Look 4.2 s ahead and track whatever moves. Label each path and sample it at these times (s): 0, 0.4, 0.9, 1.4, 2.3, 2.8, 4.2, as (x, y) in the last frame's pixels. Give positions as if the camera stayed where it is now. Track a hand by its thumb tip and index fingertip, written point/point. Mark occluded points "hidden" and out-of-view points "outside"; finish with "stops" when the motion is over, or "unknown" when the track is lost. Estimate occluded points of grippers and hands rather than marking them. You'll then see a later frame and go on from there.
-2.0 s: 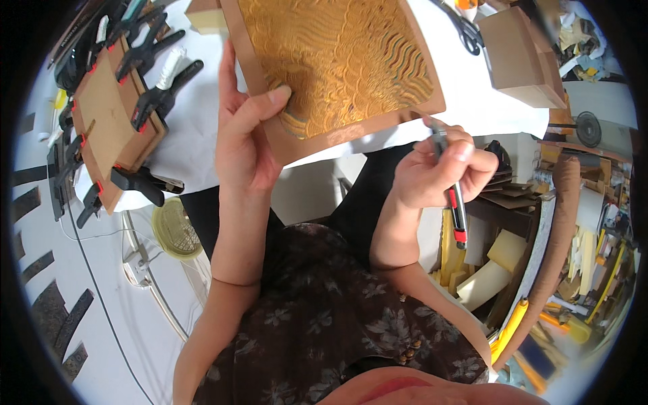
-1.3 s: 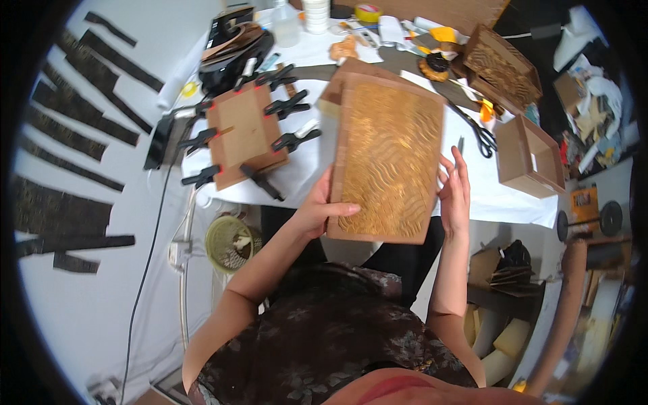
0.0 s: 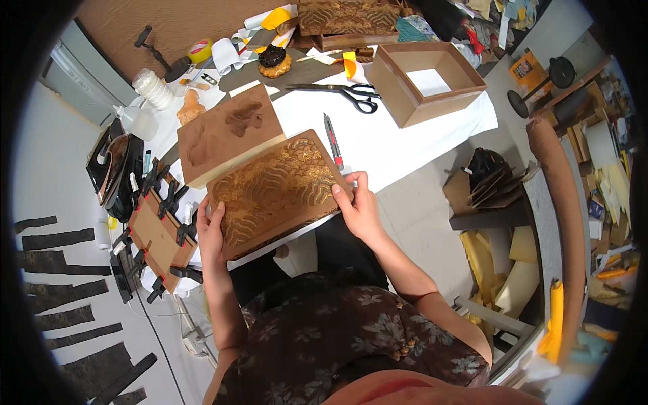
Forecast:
gold patterned lid with brown border: (278, 192) (274, 190) (277, 189) (206, 198) (154, 208) (233, 159) (220, 177)
gold patterned open box: (347, 17) (347, 17) (344, 7) outside (259, 176) (265, 188) (265, 188)
left hand: (219, 207)/(212, 196) (221, 207)/(211, 196) (224, 203)/(222, 196) (149, 241)/(151, 221) (103, 259)/(109, 236) (157, 170)/(166, 161) (204, 240)/(193, 229)
right hand: (336, 188)/(349, 184) (331, 183)/(348, 177) (349, 16)/outside outside (273, 211)/(259, 201) (306, 125)/(305, 102) (306, 147)/(309, 123)

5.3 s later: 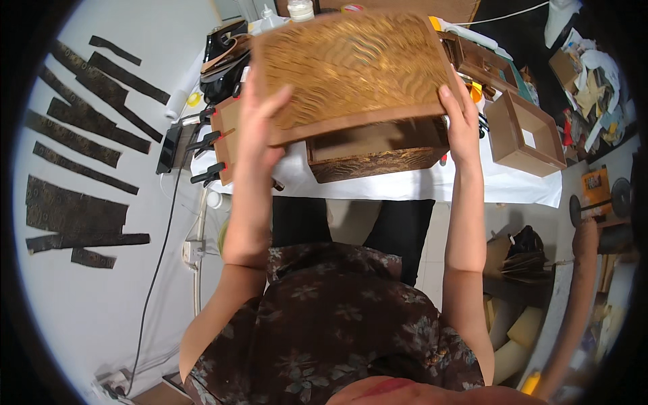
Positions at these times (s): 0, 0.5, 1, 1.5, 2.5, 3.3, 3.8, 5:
gold patterned lid with brown border: (354, 73) (215, 132) (235, 132) stops
gold patterned open box: (377, 150) (377, 150) (375, 131) (384, 151) (379, 150) (372, 134) (372, 134) (355, 124)
translucent plastic glue bottle: (269, 20) (269, 20) (269, 20) (269, 20) (268, 28) (324, 16) (487, 153) (411, 160)
left hand: (286, 85)/(270, 61) (177, 163)/(164, 153) (199, 154)/(179, 149) (243, 140)/(243, 126) (280, 33)/(252, 26) outside/(297, 5) (291, 133)/(299, 122) (314, 154)/(277, 107)
right hand: (442, 87)/(442, 65) (475, 115)/(470, 112) (436, 130)/(433, 121) (454, 139)/(448, 128) (441, 146)/(438, 132) (371, 144)/(402, 100) (494, 178)/(502, 135) (408, 185)/(426, 127)

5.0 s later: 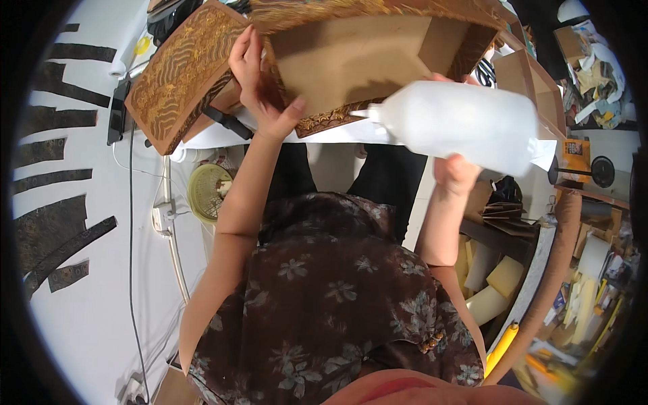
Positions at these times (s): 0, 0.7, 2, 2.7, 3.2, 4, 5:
gold patterned open box: (370, 59) (366, 64) (367, 76) (363, 74) (361, 68) (381, 50) (386, 50)
translucent plastic glue bottle: (456, 124) (381, 112) (442, 114) (480, 119) (497, 124) (464, 118) (469, 105)
left hand: (310, 97)/(254, 33) (313, 107)/(268, 48) (310, 108)/(264, 55) (302, 108)/(263, 59) (296, 106)/(259, 60) outside outside
right hand: (450, 156)/(465, 80) (367, 127)/(388, 92) (440, 116)/(460, 92) (480, 117)/(498, 105) (483, 115)/(509, 110) (451, 120)/(466, 106) (459, 104)/(471, 94)

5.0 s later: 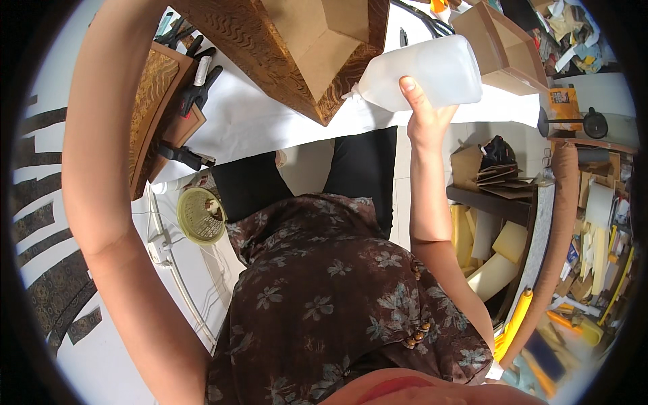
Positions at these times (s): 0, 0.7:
translucent plastic glue bottle: (418, 75) (438, 45)
right hand: (404, 77)/(420, 62) (410, 42)/(429, 32)

